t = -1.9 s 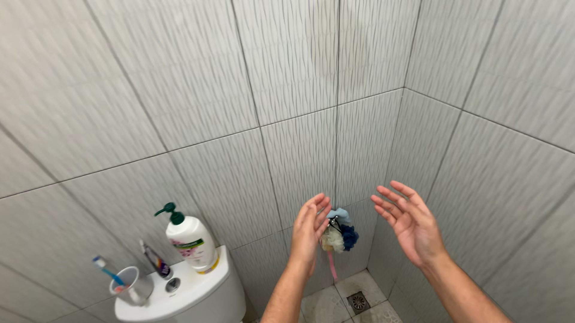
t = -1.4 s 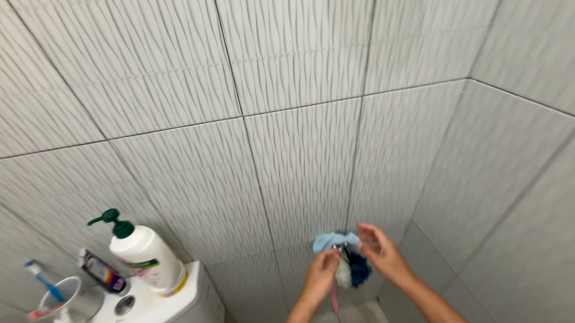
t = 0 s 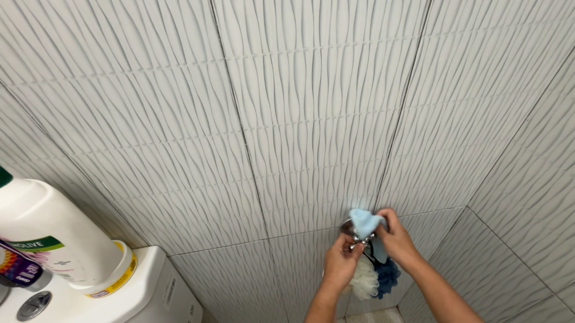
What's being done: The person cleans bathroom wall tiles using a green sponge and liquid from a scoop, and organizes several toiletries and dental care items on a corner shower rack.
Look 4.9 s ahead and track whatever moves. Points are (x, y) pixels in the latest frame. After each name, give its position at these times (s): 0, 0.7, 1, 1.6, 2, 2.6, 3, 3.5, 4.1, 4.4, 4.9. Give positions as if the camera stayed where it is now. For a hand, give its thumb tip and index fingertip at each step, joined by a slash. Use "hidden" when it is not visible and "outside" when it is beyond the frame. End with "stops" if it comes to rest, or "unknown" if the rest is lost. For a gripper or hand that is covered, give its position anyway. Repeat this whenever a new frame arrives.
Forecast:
bundle of blue cloth, bath puffs and pink brush: (372, 260) (367, 278) (369, 269) (398, 304) (408, 286) (407, 273) (423, 302) (538, 316) hidden hidden hidden
left hand: (361, 244)/(356, 243) (343, 235)/(344, 238) (340, 238)/(338, 239) (373, 253)/(376, 250) (375, 269)/(377, 261) (373, 274)/(373, 270) (378, 292)/(376, 290) (496, 297)/(475, 272) unknown
right hand: (374, 222)/(375, 219) (362, 255)/(365, 251) (372, 238)/(374, 242) (383, 277)/(386, 273) (394, 274)/(382, 252) (402, 250)/(393, 245) (409, 276)/(406, 275) (501, 250)/(498, 259) unknown

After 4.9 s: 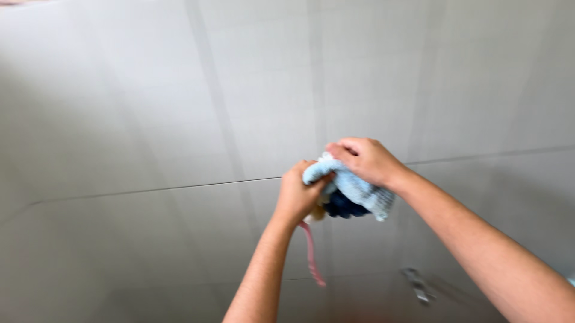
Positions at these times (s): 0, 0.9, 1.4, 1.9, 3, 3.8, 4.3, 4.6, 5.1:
bundle of blue cloth, bath puffs and pink brush: (345, 190) outside outside outside (541, 301) outside hidden hidden hidden
left hand: (332, 175)/(325, 169) outside (559, 287)/(547, 284) (550, 300)/(544, 280) (542, 293)/(542, 285) (556, 217)/(550, 206) (483, 194)/(470, 175) (345, 254)/(331, 222) unknown
right hand: (329, 150)/(333, 159) outside outside outside (569, 304)/outside outside (531, 179)/(505, 171) (413, 212)/(383, 200) outside

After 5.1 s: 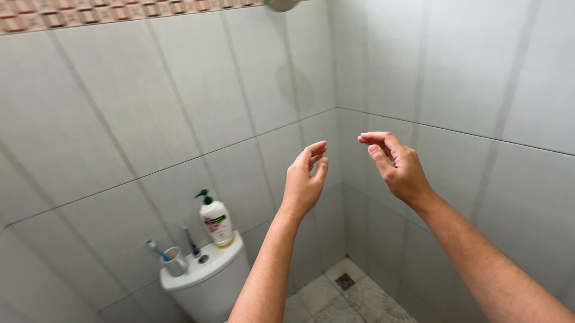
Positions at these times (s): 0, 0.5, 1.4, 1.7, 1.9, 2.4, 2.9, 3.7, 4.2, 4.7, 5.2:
white Palmolive pump bottle: (217, 223) (217, 223) (217, 223) (213, 217) (212, 218) (214, 211) (234, 185) (387, 172) outside outside hidden
left hand: (325, 158)/(324, 142) (228, 161)/(223, 151) (193, 201)/(186, 195) (202, 210)/(189, 206) (208, 211)/(191, 206) (213, 201)/(196, 201) (229, 176)/(220, 172) (386, 167)/(382, 150) outside outside outside
right hand: (372, 145)/(363, 139) (265, 148)/(260, 142) (215, 191)/(217, 179) (213, 210)/(214, 193) (212, 218)/(210, 199) (214, 208)/(212, 198) (235, 181)/(232, 171) (393, 170)/(399, 155) outside outside unknown

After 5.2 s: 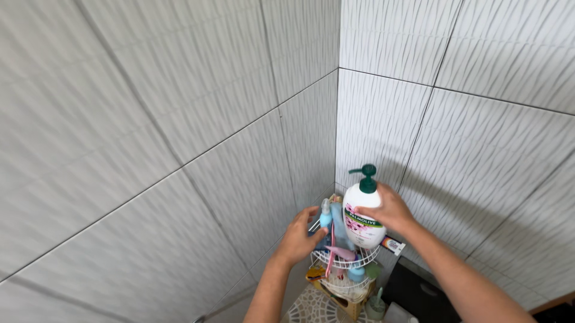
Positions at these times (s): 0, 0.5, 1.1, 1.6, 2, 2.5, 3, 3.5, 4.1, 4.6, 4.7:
white Palmolive pump bottle: (364, 214) (358, 204) (355, 209) (349, 209) (365, 205) (365, 205) hidden hidden hidden hidden hidden
left hand: (326, 230)/(316, 208) (321, 220)/(314, 209) (318, 218)/(313, 208) (313, 226)/(307, 216) (307, 222)/(299, 210) (176, 288)/(165, 267) unknown
right hand: (355, 213)/(365, 187) (353, 207)/(361, 186) (350, 207)/(354, 196) (347, 202)/(352, 189) (340, 178)/(339, 171) (211, 212)/(200, 205) unknown

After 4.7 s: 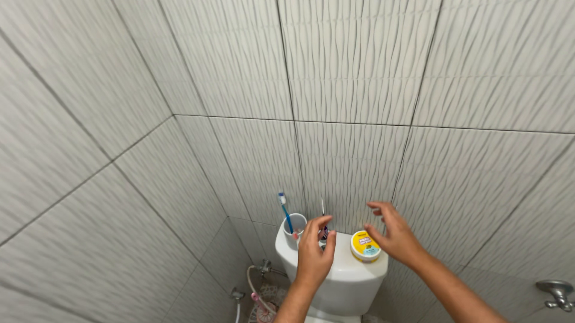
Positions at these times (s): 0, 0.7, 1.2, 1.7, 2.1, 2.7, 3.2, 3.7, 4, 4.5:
round yellow tub: (366, 245) (362, 241) (340, 257) (322, 279) (306, 282) (286, 279) (276, 264) (310, 240) (412, 266) hidden
purple Closeup toothpaste tube: (323, 223) (323, 223) (323, 223) (336, 208) (307, 207) (303, 213) (303, 223) (364, 204) (540, 260) hidden
white mug with toothbrushes: (295, 231) (295, 231) (295, 231) (295, 231) (295, 231) (299, 232) (310, 249) (372, 249) outside hidden
left hand: (333, 233)/(329, 218) (354, 252)/(341, 239) (337, 254)/(320, 246) (317, 275)/(295, 262) (300, 278)/(281, 266) (279, 277)/(262, 265) (270, 262)/(254, 251) (301, 239)/(286, 223) (417, 274)/(391, 241) unknown
right hand: (366, 228)/(370, 204) (357, 252)/(367, 220) (342, 250)/(343, 219) (331, 209)/(340, 213) (304, 208)/(313, 210) (302, 250)/(306, 243) (326, 251)/(329, 261) (411, 250)/(414, 266) outside unknown

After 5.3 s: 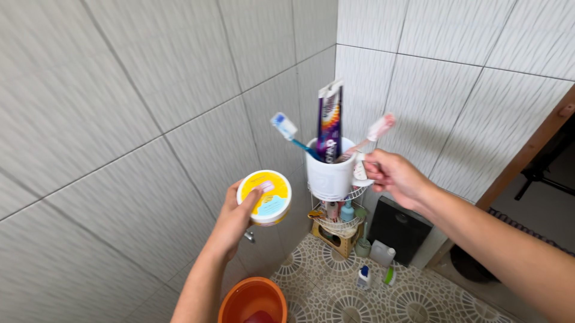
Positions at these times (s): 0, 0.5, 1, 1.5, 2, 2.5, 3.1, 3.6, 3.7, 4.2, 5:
round yellow tub: (265, 196) (308, 175) (303, 186) (305, 215) (314, 220) (309, 222) (308, 225) (314, 226) (316, 227) (335, 227) (356, 184)
purple Closeup toothpaste tube: (330, 122) (370, 128) (347, 153) (328, 191) (327, 181) (323, 172) (320, 175) (319, 184) (321, 184) (329, 188) (329, 188)
white mug with toothbrushes: (331, 170) (368, 166) (350, 177) (335, 208) (333, 195) (327, 189) (325, 188) (327, 193) (328, 195) (330, 200) (330, 200)
left hand: (256, 187)/(250, 181) (302, 166)/(294, 166) (298, 180)/(293, 182) (301, 211)/(296, 211) (311, 216)/(306, 217) (306, 218)/(301, 219) (304, 222)/(299, 222) (310, 223)/(306, 222) (312, 223)/(308, 221) (330, 224)/(325, 221) (314, 230)/(312, 228)
right hand: (368, 156)/(382, 172) (399, 154)/(408, 168) (369, 172)/(361, 177) (345, 200)/(347, 209) (341, 192)/(340, 197) (333, 185)/(333, 191) (333, 185)/(335, 189) (335, 194)/(338, 193) (338, 198)/(341, 194) (344, 225)/(340, 224) (358, 187)/(367, 184)

